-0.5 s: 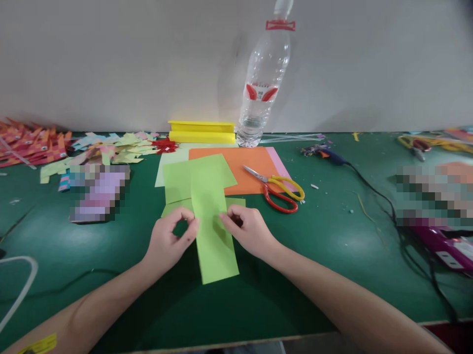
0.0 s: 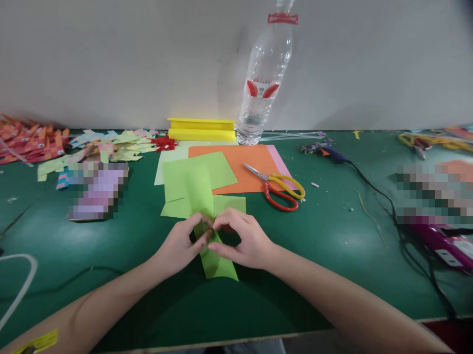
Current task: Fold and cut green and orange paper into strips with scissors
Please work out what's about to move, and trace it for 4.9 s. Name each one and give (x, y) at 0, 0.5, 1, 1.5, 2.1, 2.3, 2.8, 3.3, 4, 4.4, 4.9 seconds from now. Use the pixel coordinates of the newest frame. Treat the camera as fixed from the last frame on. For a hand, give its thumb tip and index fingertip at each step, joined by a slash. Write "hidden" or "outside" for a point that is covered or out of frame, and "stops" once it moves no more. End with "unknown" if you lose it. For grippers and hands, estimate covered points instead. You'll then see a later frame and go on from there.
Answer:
folded green paper strip: (208, 222) (207, 234) (223, 219) (241, 203) (246, 193) (244, 193) (249, 189) (245, 192) (243, 193) (245, 194) (232, 201)
left hand: (210, 232)/(211, 232) (209, 224)/(210, 227) (215, 246)/(221, 223) (211, 228)/(203, 245) (213, 229)/(212, 241) (214, 231)/(215, 239) (214, 230)/(215, 234) (213, 229)/(213, 241) (214, 231)/(215, 241) (218, 241)/(218, 245) (209, 235)/(205, 247)
right hand: (210, 248)/(214, 233) (219, 241)/(209, 232) (221, 218)/(214, 212) (234, 206)/(232, 196) (218, 220)/(215, 219) (219, 220)/(216, 221) (222, 214)/(219, 210) (222, 211)/(220, 207) (223, 211)/(221, 207) (217, 224)/(214, 219) (241, 186)/(238, 188)

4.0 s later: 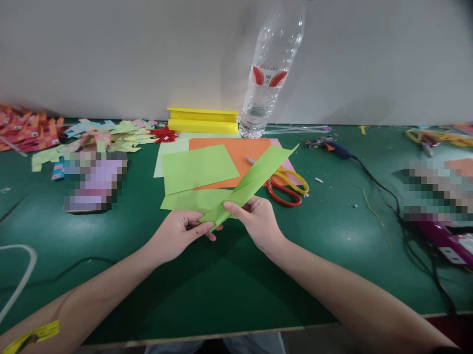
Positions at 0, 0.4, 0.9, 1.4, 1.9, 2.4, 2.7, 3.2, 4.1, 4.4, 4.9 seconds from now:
folded green paper strip: (247, 187) (248, 187) (234, 194) (228, 195) (230, 197) (224, 200) (224, 183) (247, 202) (206, 199) (208, 201) (203, 206)
left hand: (215, 225)/(216, 235) (219, 235)/(219, 239) (211, 229)/(206, 241) (201, 218)/(174, 224) (206, 227)/(190, 237) (201, 234)/(180, 235) (211, 226)/(202, 239) (226, 247)/(217, 263) (173, 192)/(168, 191) (193, 206)/(199, 198) (200, 213)/(209, 209)
right hand: (225, 205)/(223, 201) (219, 217)/(216, 212) (245, 179)/(241, 181) (246, 181)/(247, 180) (247, 179)/(248, 178) (261, 167)/(263, 187) (263, 172)/(243, 184) (221, 211)/(224, 208) (248, 183)/(244, 179) (233, 201)/(227, 193) (242, 190)/(234, 188)

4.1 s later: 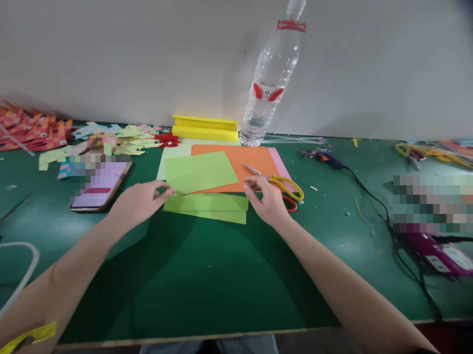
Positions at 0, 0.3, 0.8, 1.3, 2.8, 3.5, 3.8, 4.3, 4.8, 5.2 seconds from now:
folded green paper strip: (206, 203) (209, 204) (204, 209) (202, 212) (171, 217) (172, 219) (172, 218) (171, 218) (172, 218) (177, 231)
red and yellow scissors: (275, 185) (275, 185) (275, 185) (273, 184) (268, 204) (255, 219) (256, 220) (252, 220) (254, 220) (263, 214)
left hand: (175, 194)/(170, 193) (195, 208)/(200, 201) (200, 215)/(209, 212) (198, 213)/(203, 211) (203, 219)/(215, 212) (199, 216)/(218, 215) (191, 214)/(218, 216) (193, 214)/(218, 217) (194, 215)/(218, 217) (217, 216)/(227, 209)
right hand: (246, 188)/(243, 184) (232, 205)/(226, 197) (241, 195)/(233, 193) (284, 187)/(283, 181) (270, 215)/(265, 195) (264, 229)/(252, 208) (265, 229)/(253, 210) (261, 231)/(249, 210) (263, 230)/(251, 210) (272, 223)/(260, 205)

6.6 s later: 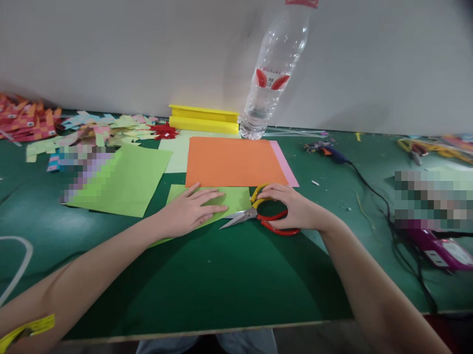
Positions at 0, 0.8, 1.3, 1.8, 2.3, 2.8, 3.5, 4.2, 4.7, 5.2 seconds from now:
red and yellow scissors: (261, 211) (256, 209) (258, 211) (254, 213) (258, 218) (261, 216) (258, 214) (253, 215) (249, 219) (243, 223)
left hand: (213, 215)/(227, 209) (200, 209)/(228, 210) (198, 209)/(228, 213) (204, 209)/(229, 212) (203, 209)/(227, 210) (214, 208)/(223, 203) (208, 214)/(221, 209) (197, 209)/(221, 209) (199, 208)/(222, 208) (202, 212)/(221, 209)
right hand: (270, 221)/(257, 203) (264, 219)/(252, 198) (265, 219)/(252, 202) (261, 223)/(250, 206) (265, 228)/(255, 211) (268, 227)/(259, 209) (267, 226)/(256, 208) (262, 226)/(252, 208) (257, 229)/(246, 211) (250, 234)/(240, 216)

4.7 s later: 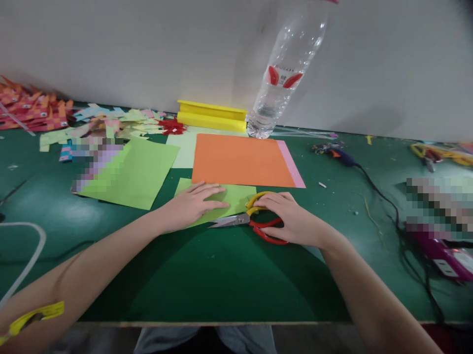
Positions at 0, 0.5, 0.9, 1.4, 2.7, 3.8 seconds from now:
folded green paper strip: (210, 214) (210, 214) (212, 213) (213, 214) (211, 212) (217, 205)
red and yellow scissors: (254, 217) (249, 221) (254, 218) (258, 216) (256, 221) (269, 216)
left hand: (204, 204)/(227, 206) (208, 208)/(227, 206) (214, 205)/(232, 203) (214, 211)/(219, 212) (210, 206)/(226, 204) (208, 200)/(222, 196)
right hand: (263, 228)/(252, 210) (255, 233)/(246, 214) (262, 229)/(252, 212) (267, 227)/(256, 211) (265, 230)/(255, 214) (274, 227)/(267, 208)

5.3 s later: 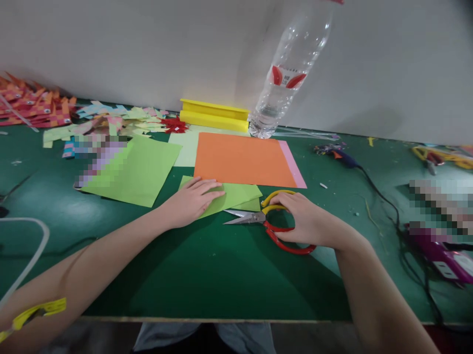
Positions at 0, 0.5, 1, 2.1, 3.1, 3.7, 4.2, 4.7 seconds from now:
red and yellow scissors: (271, 217) (270, 217) (259, 214) (254, 214) (260, 221) (259, 223) (255, 224) (245, 220)
right hand: (276, 231)/(267, 208) (275, 231)/(268, 208) (265, 227)/(258, 205) (261, 226)/(251, 205) (265, 234)/(257, 212) (263, 236)/(255, 214) (259, 236)/(252, 216) (250, 231)/(243, 211)

